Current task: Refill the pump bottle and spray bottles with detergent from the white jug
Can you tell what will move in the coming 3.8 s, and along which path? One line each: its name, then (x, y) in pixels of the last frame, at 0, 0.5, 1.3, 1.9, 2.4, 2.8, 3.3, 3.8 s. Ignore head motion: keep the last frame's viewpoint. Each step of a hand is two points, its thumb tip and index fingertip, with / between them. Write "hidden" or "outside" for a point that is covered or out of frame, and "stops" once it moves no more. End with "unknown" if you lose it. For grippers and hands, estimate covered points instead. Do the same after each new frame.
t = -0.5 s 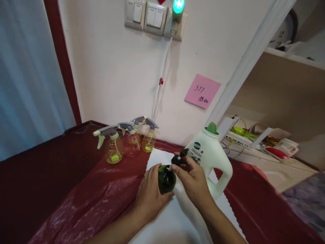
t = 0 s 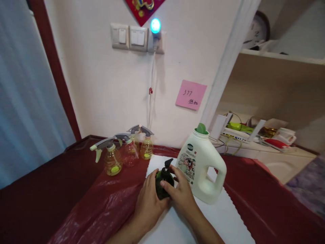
black pump head: (167, 167) (166, 163) (166, 162) (168, 163) (166, 163) (162, 161) (164, 162) (164, 163)
left hand: (166, 192)/(159, 170) (166, 195)/(150, 163) (169, 170)/(165, 164) (171, 169)/(165, 164) (174, 170)/(164, 160) (166, 170)/(163, 165) (170, 170)/(163, 163) (157, 182)/(155, 175)
right hand: (163, 180)/(167, 164) (161, 186)/(164, 167) (160, 183)/(165, 164) (160, 184)/(164, 166) (160, 184)/(164, 165) (160, 184)/(165, 164) (160, 184)/(165, 165) (158, 194)/(165, 166)

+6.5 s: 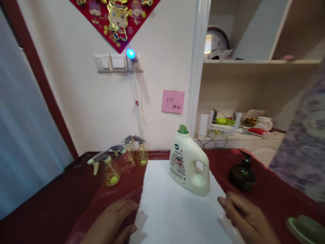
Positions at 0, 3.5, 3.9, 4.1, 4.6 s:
yellow-green translucent spray bottle: (111, 173) hidden (181, 225) (180, 220) (182, 220)
gray and pale green spray trigger head: (99, 159) hidden (112, 198) (116, 198) (121, 197)

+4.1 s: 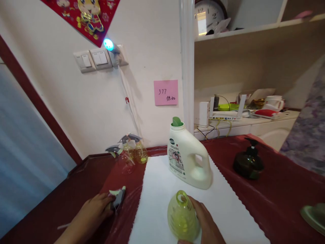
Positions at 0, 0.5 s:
left hand: (110, 206)/(117, 199) (124, 202)/(130, 187)
right hand: (184, 240)/(184, 197) (181, 232)/(189, 194)

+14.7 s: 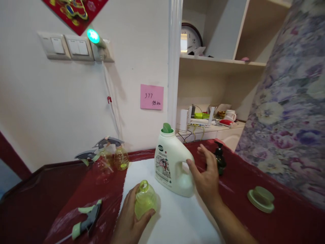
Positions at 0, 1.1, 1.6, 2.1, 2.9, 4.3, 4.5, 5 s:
yellow-green translucent spray bottle: (145, 200) (146, 205) (145, 204) (145, 202) (145, 202) (151, 206) (148, 205) (148, 206)
gray and pale green spray trigger head: (89, 219) (88, 220) (60, 156) (111, 144) (142, 174) (144, 181) (144, 182) (139, 181)
left hand: (149, 205)/(140, 185) (76, 242)/(89, 223) (60, 170)/(61, 161) (111, 152)/(115, 148) (144, 183)/(140, 178) (148, 185)/(147, 178) (152, 189)/(147, 179) (152, 190)/(143, 180)
right hand: (189, 161)/(198, 148) (145, 209)/(148, 186) (144, 211)/(147, 185) (143, 212)/(146, 185) (142, 209)/(147, 184) (146, 184)/(141, 178) (146, 183)/(145, 180) (143, 184)/(145, 181)

